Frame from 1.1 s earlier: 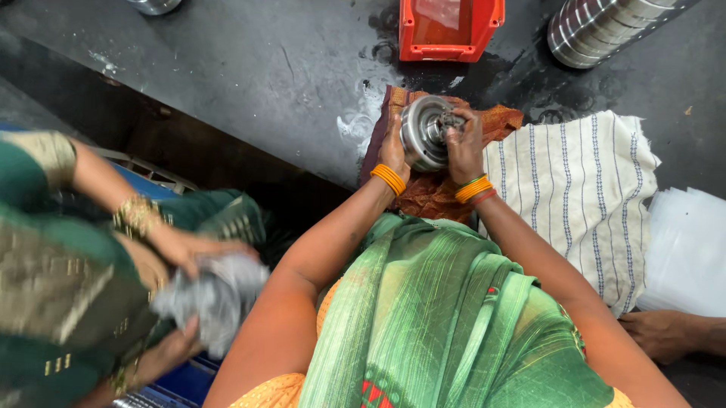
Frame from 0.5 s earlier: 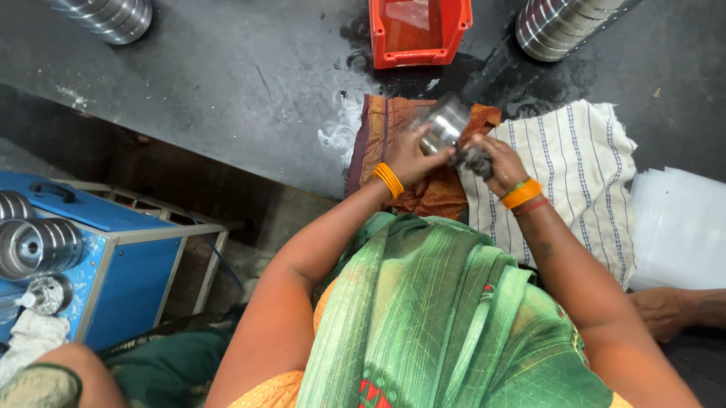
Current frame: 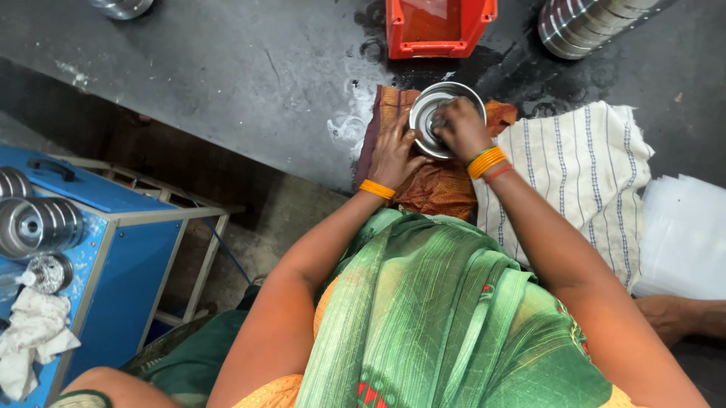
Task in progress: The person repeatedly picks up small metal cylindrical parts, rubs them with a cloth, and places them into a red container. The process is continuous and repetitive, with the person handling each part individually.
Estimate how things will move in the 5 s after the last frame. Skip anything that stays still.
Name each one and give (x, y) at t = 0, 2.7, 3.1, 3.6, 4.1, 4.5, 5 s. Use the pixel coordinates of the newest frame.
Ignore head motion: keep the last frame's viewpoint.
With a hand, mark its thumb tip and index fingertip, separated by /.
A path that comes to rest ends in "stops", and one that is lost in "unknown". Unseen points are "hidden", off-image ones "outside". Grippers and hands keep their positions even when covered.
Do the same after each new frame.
round steel cup-shaped part: (447, 119) (548, 79) stops
round steel cup-shaped part: hidden outside (467, 134) (441, 148) (432, 132) (422, 120) (426, 120)
small dark grey scrubbing rag: (439, 120) (500, 131) (514, 105) (479, 104) (466, 100) (419, 142) (464, 91)
left hand: (425, 161)/(415, 133) outside (460, 113)/(456, 134) (400, 148)/(409, 146) (410, 123)/(415, 136) (382, 106)/(405, 102) (401, 103)/(403, 95)
right hand: (440, 129)/(442, 110) (515, 110)/(512, 105) (488, 104)/(494, 101) (472, 101)/(469, 105) (470, 96)/(458, 103) (416, 155)/(408, 141) (458, 93)/(464, 84)

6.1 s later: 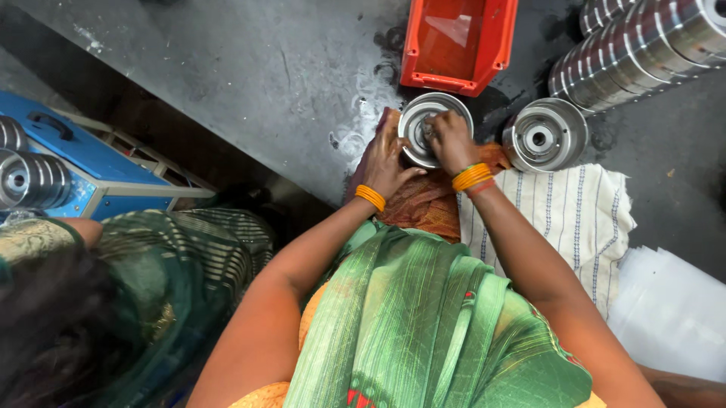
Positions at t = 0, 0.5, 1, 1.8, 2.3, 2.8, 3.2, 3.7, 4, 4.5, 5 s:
round steel cup-shaped part: (436, 129) (437, 131) (441, 127) (566, 129) (582, 125) (559, 124) stops
round steel cup-shaped part: hidden hidden hidden hidden hidden outside (357, 134) (440, 161) (427, 163) (424, 167) (423, 147)
small dark grey scrubbing rag: (430, 129) (431, 115) (424, 153) (502, 161) (560, 168) (497, 74) (441, 29) (463, 123) (466, 125) (455, 131) (454, 128)
left hand: (420, 171)/(404, 136) (426, 170)/(408, 138) (420, 164)/(400, 115) unknown
right hand: (435, 137)/(434, 119) (437, 124)/(434, 104) (426, 171)/(422, 146) (534, 174)/(541, 155) (545, 172)/(559, 151) (499, 86)/(503, 68) (444, 42)/(445, 24) (450, 130)/(449, 125) (452, 128)/(452, 129) (457, 130)/(456, 128) (457, 126)/(449, 127)

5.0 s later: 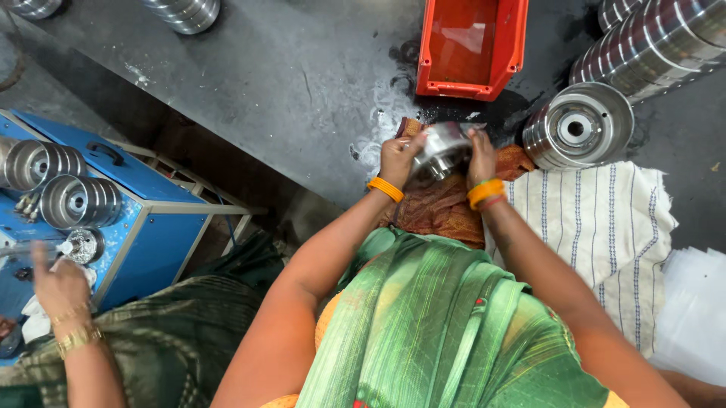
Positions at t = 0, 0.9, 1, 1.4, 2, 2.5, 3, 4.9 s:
round steel cup-shaped part: (440, 150) (426, 149) (431, 146) (442, 131) (446, 146) (449, 145) (450, 143) (577, 109)
small dark grey scrubbing rag: (472, 129) (471, 139) (458, 146) (474, 162) (439, 147) hidden hidden (463, 52)
left hand: (422, 136)/(426, 149) (409, 129)/(414, 125) (423, 132)/(422, 125) (451, 152)/(441, 134) (436, 186)/(418, 153) (435, 183)/(422, 160) (435, 181)/(425, 148) outside
right hand: (474, 128)/(466, 128) (458, 143)/(467, 135) (451, 146)/(460, 136) (475, 151)/(468, 150) (439, 154)/(436, 142) (434, 153)/(421, 143) (454, 189)/(457, 170) (464, 55)/(466, 42)

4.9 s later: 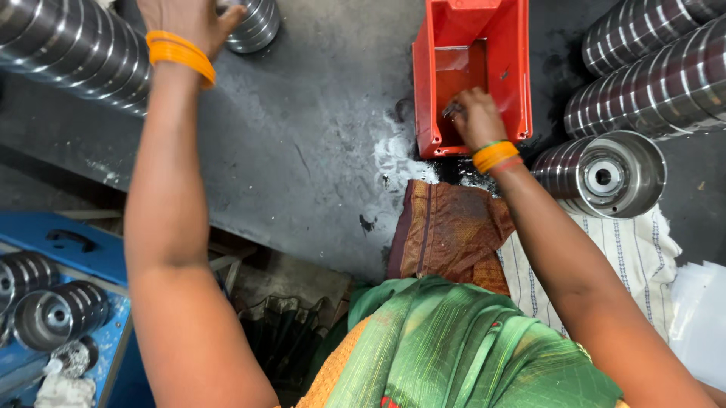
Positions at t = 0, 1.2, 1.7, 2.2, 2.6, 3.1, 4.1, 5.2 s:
round steel cup-shaped part: hidden (430, 224) (429, 222) (436, 204) (415, 202) (419, 203) (437, 203) (440, 203)
small dark grey scrubbing rag: (454, 110) (463, 184) (440, 186) (450, 169) (454, 186) (458, 205) (491, 205) (451, 173)
left hand: (237, 10)/(212, 2) (399, 226)/(404, 211) (394, 222)/(396, 230) (425, 201)/(421, 204) (376, 184)/(388, 180) (384, 179)/(395, 177) (445, 235)/(447, 222) (424, 232)/(414, 211)
right hand: (455, 113)/(455, 100) (447, 189)/(447, 183) (444, 175)/(438, 174) (451, 163)/(448, 161) (420, 238)/(415, 232) (454, 194)/(457, 193) (490, 202)/(489, 193) (452, 190)/(455, 186)

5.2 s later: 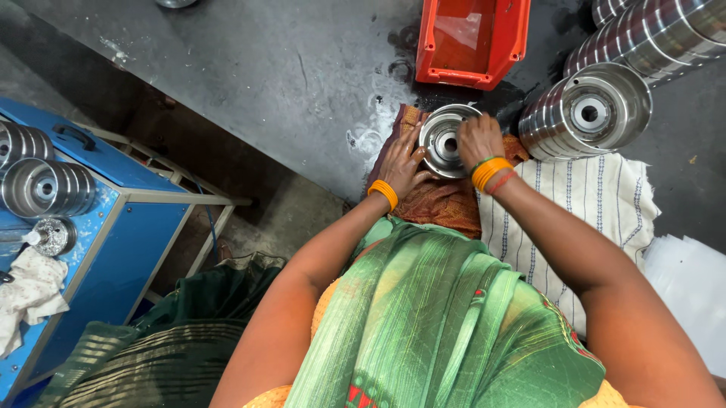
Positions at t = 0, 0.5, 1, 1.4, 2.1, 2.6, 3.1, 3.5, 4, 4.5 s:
round steel cup-shaped part: (453, 141) (452, 138) (579, 106) (630, 95) (625, 101) stops
round steel cup-shaped part: hidden hidden hidden hidden hidden outside (439, 149) (427, 162) (429, 156) (433, 146)
small dark grey scrubbing rag: (467, 118) (494, 139) (493, 158) (493, 172) (490, 181) (492, 179) (444, 127) (453, 120) (462, 113) (459, 118)
left hand: (431, 175)/(424, 152) (441, 178)/(444, 164) (545, 158)/(563, 139) (580, 143)/(603, 129) outside outside (425, 128)/(432, 137) (392, 160)/(398, 157) (392, 154)/(399, 160) (422, 137)/(418, 149)
right hand: (466, 136)/(470, 134) (501, 126)/(496, 127) (487, 163)/(494, 154) (486, 165)/(493, 155) (489, 179)/(496, 177) (501, 171)/(503, 167) (441, 140)/(447, 130) (452, 122)/(450, 122) (452, 117)/(449, 118) (449, 116)/(448, 117)

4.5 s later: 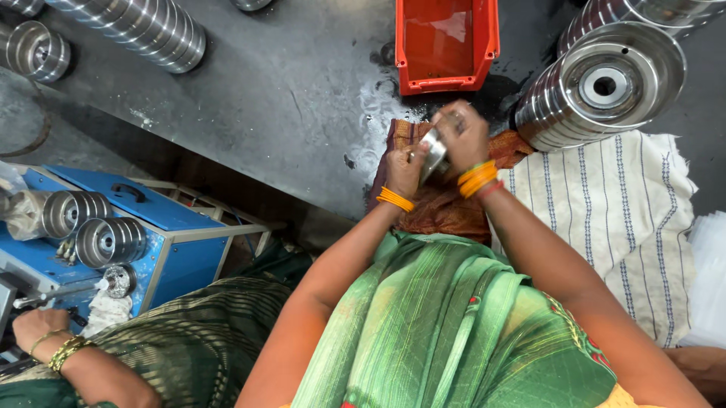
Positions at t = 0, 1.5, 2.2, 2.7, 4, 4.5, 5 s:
round steel cup-shaped part: (434, 152) (422, 149) (429, 141) (426, 143) (653, 49) (664, 22) (664, 22)
small dark grey scrubbing rag: (450, 121) (447, 148) (436, 135) (436, 143) (493, 166) (441, 42) (457, 21)
left hand: (420, 145)/(422, 157) (421, 135)/(417, 124) (427, 176)/(433, 170) (428, 179)/(431, 173) (586, 119)/(620, 87) outside outside
right hand: (439, 122)/(440, 122) (435, 159)/(446, 147) (436, 144)/(435, 134) (446, 153)/(436, 143) (482, 161)/(487, 151) (441, 52)/(439, 33) (462, 43)/(456, 26)

